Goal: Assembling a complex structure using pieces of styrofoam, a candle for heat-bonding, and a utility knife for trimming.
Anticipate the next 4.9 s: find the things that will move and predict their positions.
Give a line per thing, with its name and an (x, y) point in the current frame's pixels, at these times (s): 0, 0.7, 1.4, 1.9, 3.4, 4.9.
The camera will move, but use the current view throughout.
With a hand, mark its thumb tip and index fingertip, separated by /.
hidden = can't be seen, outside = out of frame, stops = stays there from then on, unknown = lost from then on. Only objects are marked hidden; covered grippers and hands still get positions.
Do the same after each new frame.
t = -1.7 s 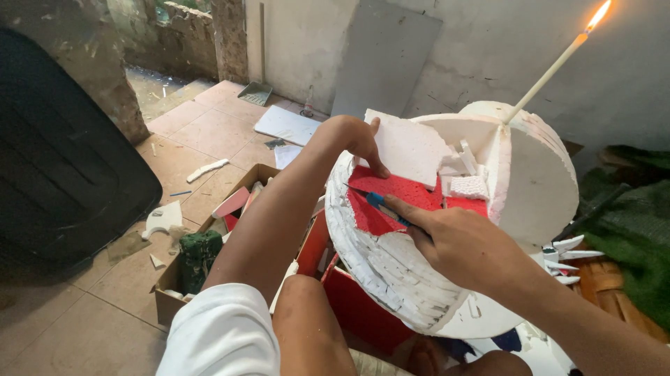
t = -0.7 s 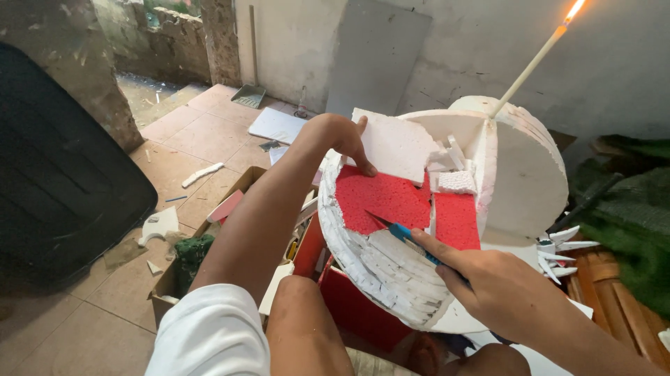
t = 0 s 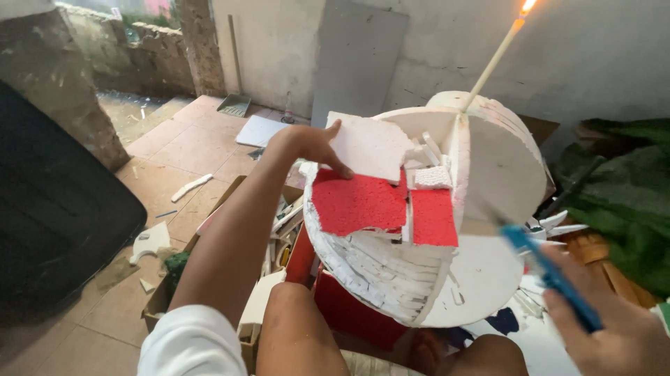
blue utility knife: (542, 269) (472, 256) (479, 269) (484, 279) stops
small red styrofoam offcut: hidden hidden hidden hidden (329, 228) (279, 222)
left hand: (351, 178)/(339, 122) (305, 209)/(319, 234) (322, 212)/(329, 229) (324, 217)/(335, 220) (328, 219)/(329, 240) (285, 225)/(280, 254)
right hand: (552, 305)/(548, 252) (482, 276)/(477, 254) (362, 206)/(339, 188) (358, 208)/(338, 191) (354, 214)/(339, 200) (359, 215)/(341, 196)

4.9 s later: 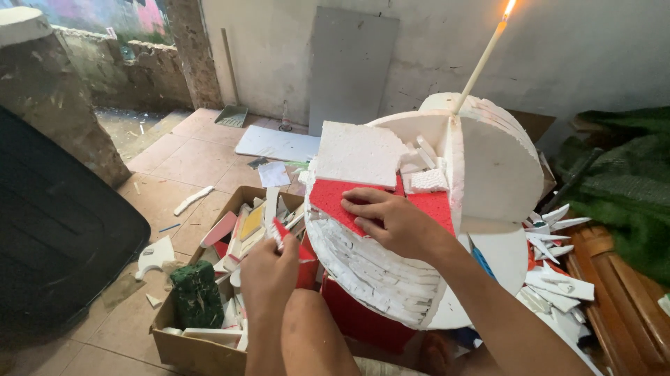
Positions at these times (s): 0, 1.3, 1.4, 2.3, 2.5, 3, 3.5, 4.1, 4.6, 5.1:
small red styrofoam offcut: (281, 232) (253, 284) stops
translucent glue stick: hidden hidden hidden hidden hidden (466, 261) (466, 261) (466, 261) (458, 257) (529, 208)
left hand: (288, 238)/(285, 267) (312, 215)/(315, 211) (312, 215)/(314, 212) (374, 233)/(373, 208) (377, 234)/(375, 207) (378, 242)/(375, 209) (376, 247)/(373, 217) (382, 246)/(376, 215) stops
right hand: (361, 224)/(342, 206) (347, 245)/(334, 210) (343, 239)/(334, 211) (523, 223)/(512, 192) (577, 239)/(568, 225) (540, 297)/(532, 291) (595, 337)/(588, 324) (466, 264)/(467, 258) (472, 275)/(472, 279) (531, 202)/(529, 201)

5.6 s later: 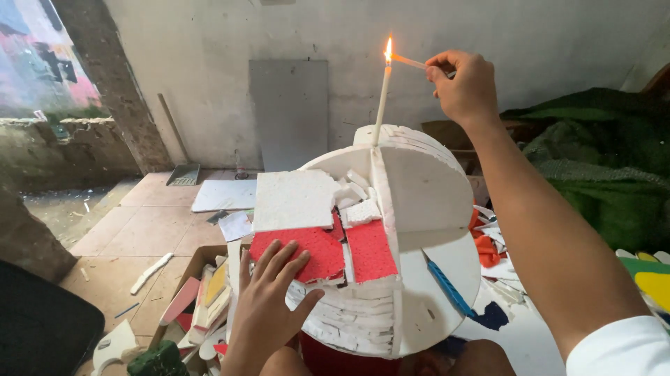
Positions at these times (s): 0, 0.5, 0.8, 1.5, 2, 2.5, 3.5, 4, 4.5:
translucent glue stick: (416, 64) (414, 62) (415, 59) (414, 57) (413, 60) (406, 56) stops
right hand: (432, 71)/(430, 67) (433, 69)/(432, 67) (431, 67)/(429, 65) (431, 65)/(430, 63) (432, 62)/(424, 76) (425, 61)/(420, 67) (425, 61)/(423, 58) (425, 61)/(423, 55) (429, 60)/(427, 54)

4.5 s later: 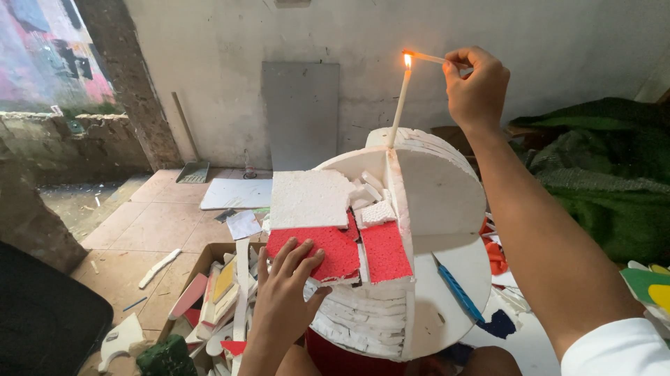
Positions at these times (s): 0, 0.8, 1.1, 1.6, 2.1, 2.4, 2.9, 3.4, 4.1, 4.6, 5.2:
large irregular red-faced styrofoam piece: (316, 253) (316, 253) (316, 253) (316, 253) (316, 253) (311, 257) (306, 239) (303, 265) (320, 274) (324, 275) (325, 277)
translucent glue stick: (432, 59) (433, 56) (432, 82) (484, 321) (495, 338) (493, 325) (487, 311) (409, 310) (401, 304) (404, 304) (380, 334)
left hand: (329, 291)/(321, 255) (332, 291)/(322, 256) (325, 295)/(306, 247) (288, 314)/(279, 282) (278, 295)/(304, 252) (312, 292)/(316, 254) (300, 255)/(300, 229) (257, 295)/(288, 306) (284, 306)/(314, 298) (288, 308)/(319, 301) (287, 312)/(321, 306)
right hand: (451, 65)/(449, 60) (451, 65)/(449, 61) (458, 92)/(449, 99) (519, 335)/(515, 320) (530, 362)/(524, 342) (521, 359)/(512, 339) (512, 341)/(503, 326) (435, 330)/(441, 317) (421, 319)/(425, 310) (422, 320)/(426, 313) (399, 351)/(404, 347)

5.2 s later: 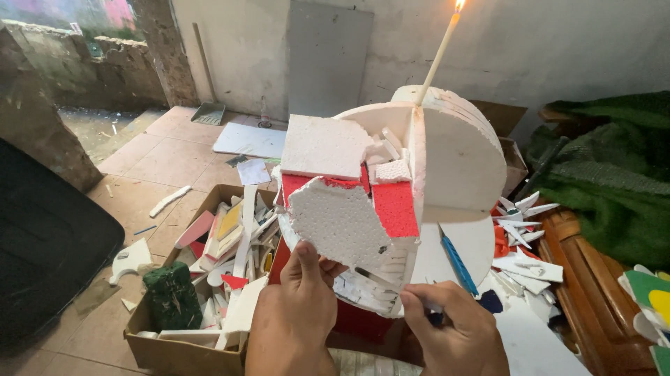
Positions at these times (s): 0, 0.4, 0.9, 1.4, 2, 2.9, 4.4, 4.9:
large irregular red-faced styrofoam piece: (338, 222) (337, 224) (339, 225) (338, 228) (333, 229) (339, 232) (329, 198) (321, 197)
translucent glue stick: (386, 284) (413, 264) (385, 288) (382, 290) (386, 289) (417, 269) (473, 225) (473, 239)
left hand: (296, 251)/(329, 252) (298, 255)/(326, 258) (296, 254)/(330, 259) (295, 257)/(331, 252) (290, 250)/(328, 270) (301, 249)/(333, 276) (343, 228)/(346, 199) (331, 232)/(340, 200)
right hand: (404, 302)/(409, 299) (425, 278)/(430, 276) (394, 313)/(397, 306) (394, 311)/(399, 304) (399, 306)/(403, 301) (427, 282)/(436, 274) (495, 247)/(492, 234) (496, 261)/(493, 248)

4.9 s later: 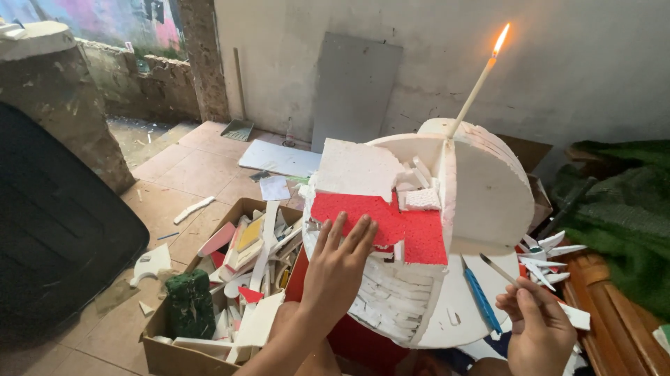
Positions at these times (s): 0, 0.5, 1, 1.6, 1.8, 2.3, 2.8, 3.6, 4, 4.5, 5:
translucent glue stick: (501, 272) (497, 278) (490, 283) (489, 297) (502, 303) (505, 313) (504, 316) (503, 323) (500, 319) (544, 96) (527, 46)
left hand: (364, 252)/(375, 223) (366, 252)/(371, 229) (366, 249)/(370, 223) (346, 272)/(367, 216) (320, 223)/(318, 177) (358, 271)/(358, 214) (356, 270)/(353, 189) (340, 240)/(333, 204) (330, 238)/(335, 207) stops
right hand: (525, 296)/(522, 283) (521, 303)/(518, 292) (514, 308)/(510, 296) (513, 321)/(510, 309) (524, 327)/(523, 317) (529, 341)/(525, 331) (527, 344)/(522, 332) (524, 347)/(520, 336) (524, 343)/(518, 333) (566, 115)/(565, 106) (543, 62)/(541, 52)

